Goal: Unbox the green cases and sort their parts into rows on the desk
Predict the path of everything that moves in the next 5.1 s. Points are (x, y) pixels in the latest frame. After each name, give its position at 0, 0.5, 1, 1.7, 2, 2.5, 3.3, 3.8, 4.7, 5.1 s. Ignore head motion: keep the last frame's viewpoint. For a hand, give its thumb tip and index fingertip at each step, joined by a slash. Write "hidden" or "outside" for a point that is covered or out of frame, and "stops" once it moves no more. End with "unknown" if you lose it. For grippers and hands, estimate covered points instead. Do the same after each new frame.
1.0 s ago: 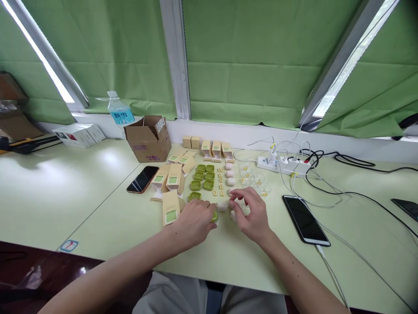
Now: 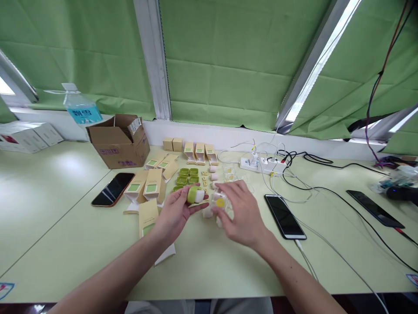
green case lid: (193, 195) (190, 194) (190, 194) (194, 213) (198, 208) (199, 207) (202, 203) (197, 194) stops
clear plastic case body: (219, 202) (239, 163) (242, 163) (237, 173) stops
white roller: (200, 196) (197, 196) (197, 194) (200, 216) (204, 212) (205, 206) (208, 200) (228, 163) (220, 169) (220, 172)
left hand: (192, 185)/(200, 187) (190, 187)/(202, 190) (191, 190)/(202, 194) (201, 201)/(203, 209) (196, 194)/(204, 192) (203, 208)/(210, 196) (202, 202)/(208, 197) (198, 201)/(198, 186) stops
right hand: (215, 203)/(216, 183) (235, 166)/(238, 160) (238, 164)/(240, 159) (208, 217)/(197, 207) (210, 216)/(202, 204) (210, 213)/(204, 197) (211, 205)/(207, 193) (226, 165)/(227, 159) (216, 168)/(222, 167) (224, 160)/(224, 161)

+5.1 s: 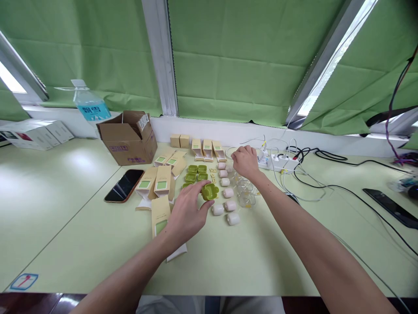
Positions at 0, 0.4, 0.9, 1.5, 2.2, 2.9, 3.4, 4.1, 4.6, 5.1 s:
green case lid: (210, 192) (216, 200) (222, 211) (222, 212) (204, 186) (197, 181) (203, 200) (202, 203) stops
small yellow clip: hidden hidden hidden hidden (228, 195) (210, 191) (216, 195) stops
left hand: (209, 199)/(210, 183) (215, 207)/(220, 190) (223, 218)/(230, 202) (223, 217)/(230, 202) (202, 193)/(206, 177) (195, 190)/(196, 173) (199, 206)/(206, 193) (178, 181)/(185, 171) (184, 148)/(181, 137) (188, 145)/(185, 138)
right hand: (234, 157)/(232, 158) (230, 198)/(221, 198) (231, 206)/(223, 209) (232, 207)/(225, 210) (237, 194)/(234, 197) (213, 184)/(210, 188) (241, 195)/(236, 197) (239, 202)/(233, 204) (235, 207)/(229, 210) (237, 209)/(229, 208)

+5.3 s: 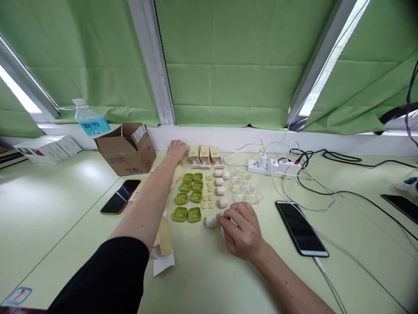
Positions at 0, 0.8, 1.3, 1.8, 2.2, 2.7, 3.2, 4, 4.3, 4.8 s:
small tan carton with green label: (184, 149) (185, 144) (225, 211) (222, 221) (219, 223) (218, 224) (227, 218) (224, 221) (222, 222) (231, 215)
left hand: (186, 153)/(184, 147) (187, 148)/(180, 134) (224, 212)/(223, 197) (208, 221)/(218, 206) (208, 227)/(215, 207) (207, 228)/(213, 209) (198, 217)/(209, 217) (209, 219)/(213, 214) (208, 218)/(210, 220) (188, 198)/(184, 202)
right hand: (227, 222)/(219, 222) (228, 215)/(223, 208) (221, 222)/(226, 200) (218, 230)/(218, 209) (217, 231)/(214, 212) (217, 232)/(213, 213) (223, 225)/(226, 207) (221, 229)/(222, 210) (219, 229)/(219, 210) (225, 220)/(231, 203)

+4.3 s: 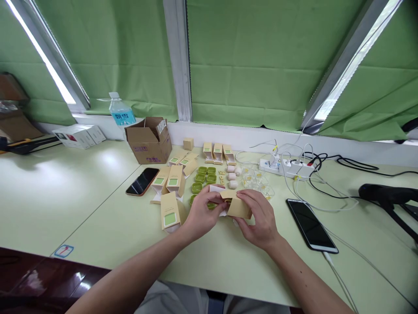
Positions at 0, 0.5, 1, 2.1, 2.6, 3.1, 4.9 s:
small tan carton with green label: (238, 206) (248, 201) (262, 185) (234, 181) (232, 184) (234, 180) (218, 143)
green case lid: hidden (213, 194) (223, 233) (223, 238) stops
clear plastic case body: hidden (218, 199) (219, 243) (223, 247) stops
small yellow clip: hidden (206, 186) hidden (224, 235) stops
left hand: (225, 203)/(227, 205) (208, 183)/(204, 187) (223, 229)/(230, 232) (226, 203)/(227, 176) (229, 201)/(226, 179) (227, 198)/(223, 182) (214, 135)/(213, 138)
right hand: (235, 213)/(238, 194) (241, 206)/(249, 189) (264, 189)/(268, 179) (238, 190)/(231, 175) (230, 198)/(229, 182) (235, 190)/(230, 183) (241, 186)/(238, 185)

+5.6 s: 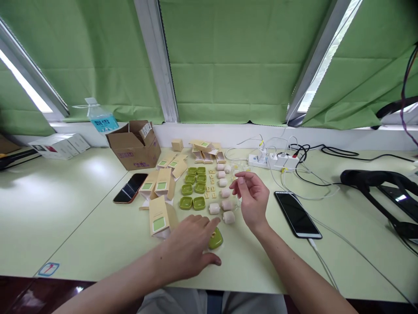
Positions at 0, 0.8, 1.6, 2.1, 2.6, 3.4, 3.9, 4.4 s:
green case lid: (215, 237) (210, 199) (199, 192) (199, 192) (199, 201) (204, 203) (206, 197) (197, 183)
clear plastic case body: (215, 226) (218, 202) (253, 194) (258, 200) (251, 201) stops
pale pink roller: hidden hidden (206, 193) (206, 193) (204, 204) (209, 201) (214, 196) (212, 220)
small yellow clip: (207, 216) (202, 195) hidden hidden hidden hidden hidden hidden
left hand: (218, 263)/(220, 226) (207, 191)/(215, 200) (196, 187)/(206, 188) (198, 189)/(209, 193) (205, 192)/(207, 202) (207, 199)/(214, 193) (214, 201)/(215, 190) (204, 187)/(197, 175)
right hand: (239, 175)/(236, 177) (214, 208)/(214, 187) (251, 202)/(254, 179) (259, 201)/(265, 188) (212, 204)/(198, 197) (212, 205)/(206, 194) (218, 200)/(213, 190) (212, 225)/(212, 218)

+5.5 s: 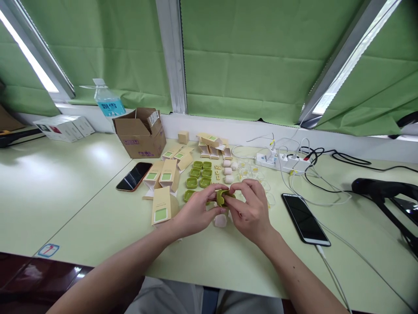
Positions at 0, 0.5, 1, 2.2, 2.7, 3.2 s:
green case lid: (221, 198) (222, 200) (222, 200) (208, 182) (199, 205) (198, 212)
small yellow clip: hidden hidden hidden (224, 192) (216, 194) (220, 197)
left hand: (227, 208)/(230, 190) (225, 208)/(229, 192) (225, 209)/(229, 192) (206, 190)/(212, 174) (197, 217)/(206, 200) (198, 221)/(203, 207)
right hand: (232, 197)/(223, 200) (230, 196)/(224, 198) (231, 197)/(226, 203) (232, 191)/(228, 193) (222, 193)/(218, 197) (245, 191)/(238, 191)

